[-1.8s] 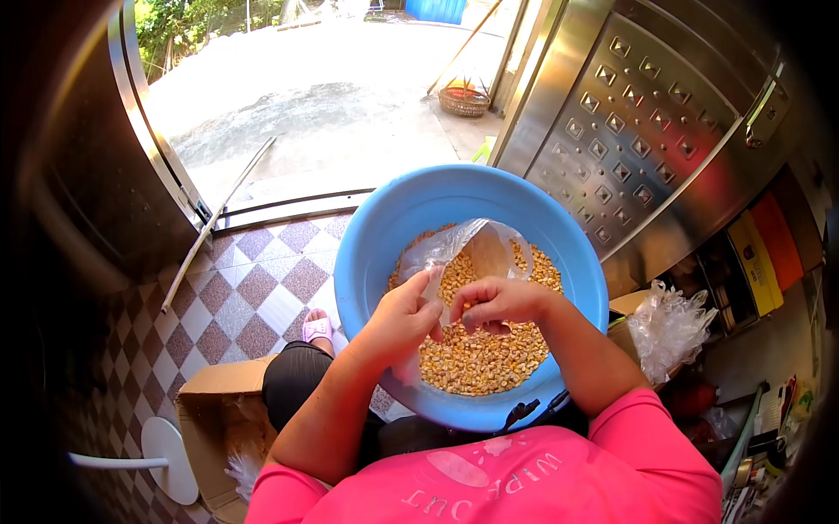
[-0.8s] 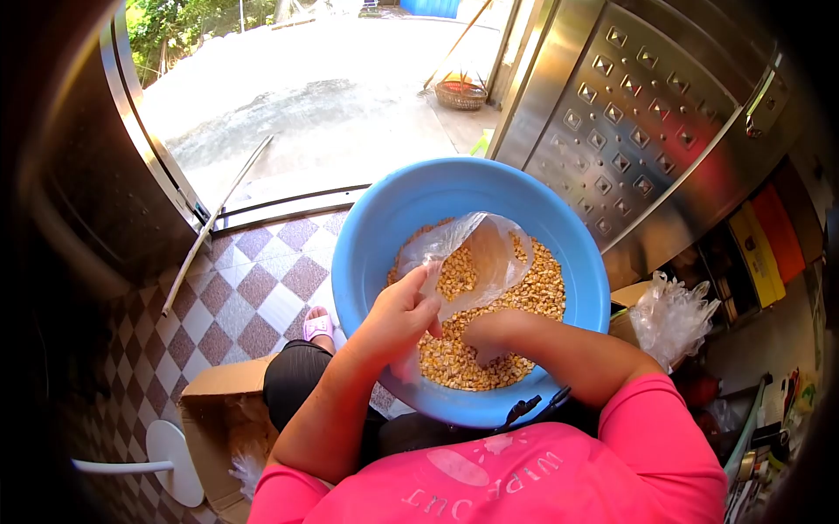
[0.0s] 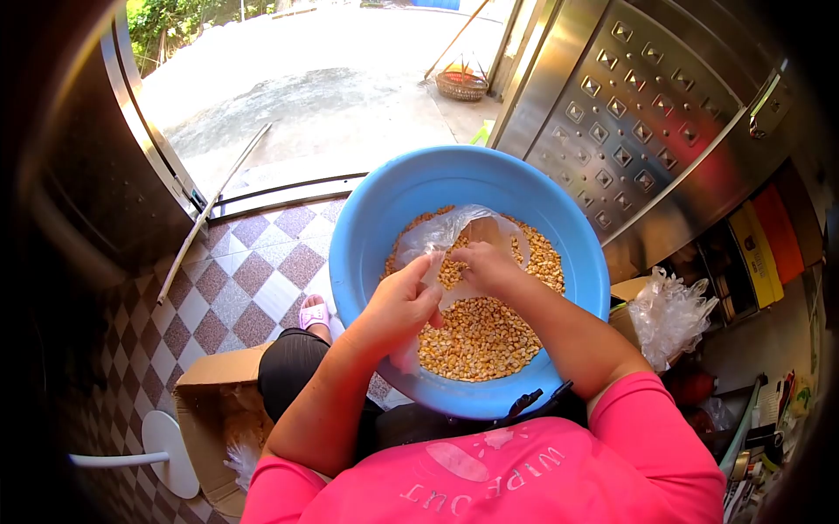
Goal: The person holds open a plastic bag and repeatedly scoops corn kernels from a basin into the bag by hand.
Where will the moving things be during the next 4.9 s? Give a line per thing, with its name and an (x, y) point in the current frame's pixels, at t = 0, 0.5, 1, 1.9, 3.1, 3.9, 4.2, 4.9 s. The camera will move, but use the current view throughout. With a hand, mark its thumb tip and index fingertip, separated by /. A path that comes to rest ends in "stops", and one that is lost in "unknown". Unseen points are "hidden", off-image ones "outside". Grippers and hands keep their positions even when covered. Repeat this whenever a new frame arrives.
left hand: (438, 292)/(440, 260) (436, 289)/(440, 256) (435, 287)/(439, 257) (437, 290)/(441, 287) (444, 288)/(443, 289) (438, 283)/(447, 264) (439, 286)/(441, 260) (439, 290)/(440, 256)
right hand: (460, 270)/(453, 258) (469, 260)/(459, 254) (471, 304)/(464, 301) (508, 328)/(503, 316) (482, 221)/(473, 215) (451, 366)/(443, 359) (457, 360)/(451, 358) (469, 243)/(463, 218)

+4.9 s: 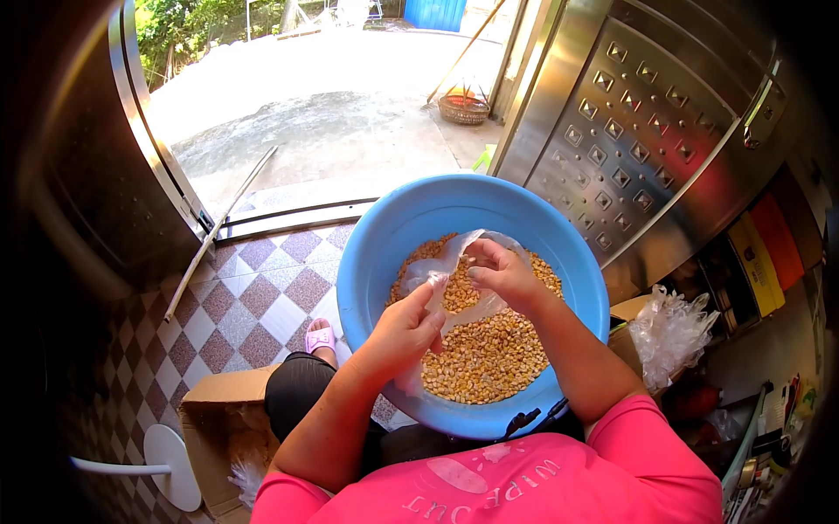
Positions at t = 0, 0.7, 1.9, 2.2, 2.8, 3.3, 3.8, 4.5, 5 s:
right hand: (471, 270)/(465, 246) (458, 379)/(453, 370) (477, 269)/(468, 253) (459, 358)/(448, 360) (466, 377)/(458, 381) (476, 272)/(463, 265) (482, 262)/(470, 254) (451, 382)/(442, 375) (462, 375)/(448, 375)

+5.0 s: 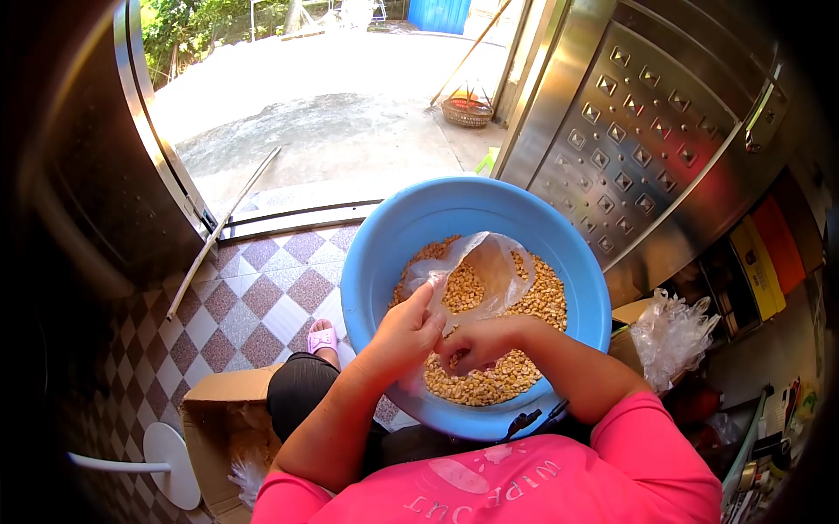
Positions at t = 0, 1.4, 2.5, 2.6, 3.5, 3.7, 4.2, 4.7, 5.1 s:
right hand: (464, 376)/(451, 376) (429, 382)/(401, 367) (481, 273)/(470, 258) (486, 267)/(475, 250) (465, 391)/(461, 387) (468, 385)/(459, 386) (472, 296)/(458, 292) (488, 260)/(479, 246) (461, 371)/(446, 366)

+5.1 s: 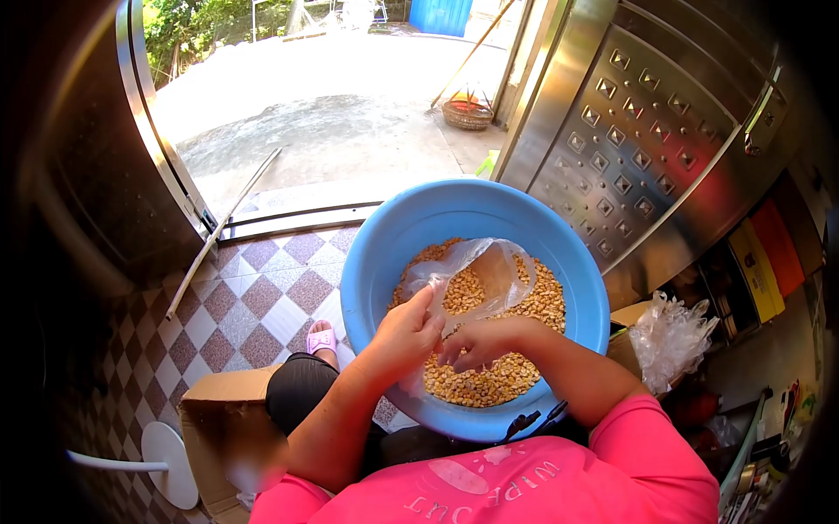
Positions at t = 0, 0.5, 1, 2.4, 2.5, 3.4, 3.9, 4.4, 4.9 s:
right hand: (459, 372)/(445, 367) (467, 394)/(461, 394) (469, 311)/(456, 310) (445, 384)/(427, 379) (447, 390)/(437, 384) (476, 279)/(465, 269) (484, 268)/(474, 255) (456, 367)/(442, 353) (465, 387)/(461, 390)

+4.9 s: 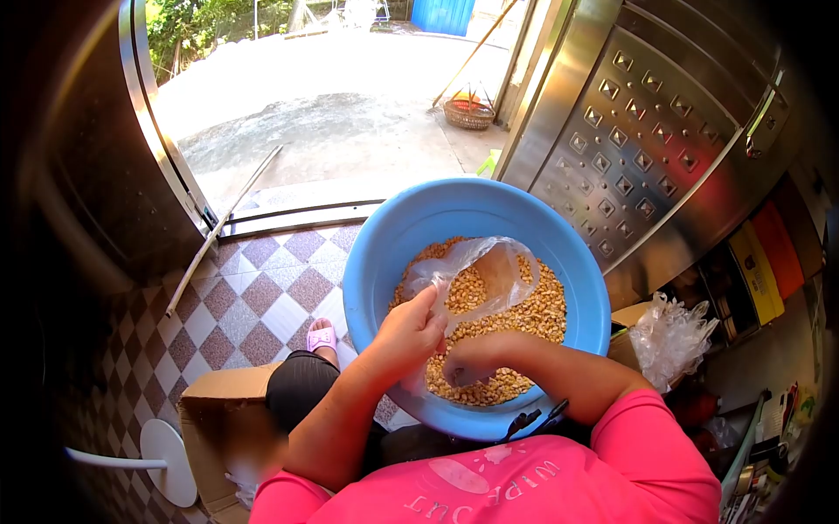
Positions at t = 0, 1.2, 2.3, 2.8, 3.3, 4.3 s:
left hand: (443, 316)/(442, 299) (437, 307)/(438, 275) (411, 268)/(423, 269) (424, 282)/(439, 271) (436, 295)/(441, 265) (435, 296)/(434, 263)
right hand: (466, 386)/(462, 389) (495, 259)/(486, 231) (520, 241)/(522, 198) (465, 360)/(454, 353) (467, 365)/(457, 367) (485, 282)/(476, 283)

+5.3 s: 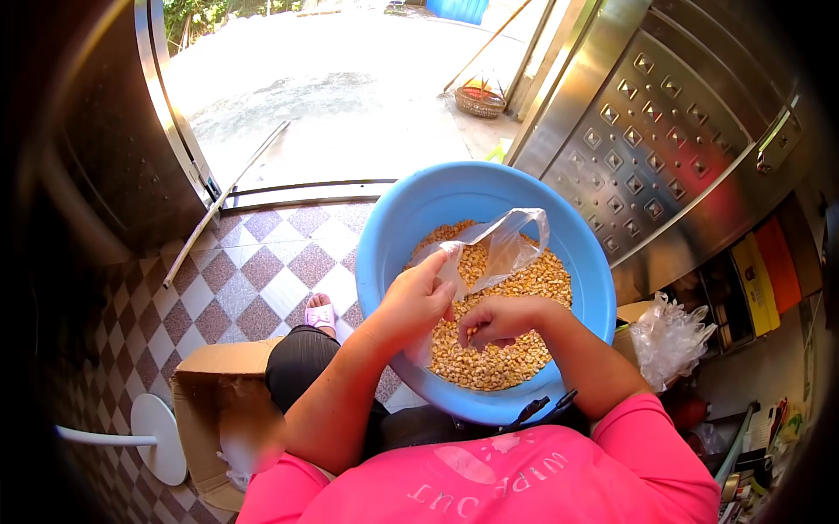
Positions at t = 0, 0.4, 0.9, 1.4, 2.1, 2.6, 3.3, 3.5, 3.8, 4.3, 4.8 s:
left hand: (450, 287)/(453, 252) (456, 293)/(459, 261) (451, 293)/(458, 277) (453, 293)/(457, 297) (455, 287)/(451, 297) (451, 275)/(452, 286) stops
right hand: (477, 348)/(468, 349) (492, 256)/(478, 246) (495, 277)/(476, 276) (466, 369)/(456, 370) (494, 249)/(474, 241) (488, 298)/(470, 302) (474, 374)/(464, 373) (476, 342)/(468, 341) (495, 247)/(472, 237) (492, 257)/(480, 246) (447, 364)/(428, 358)

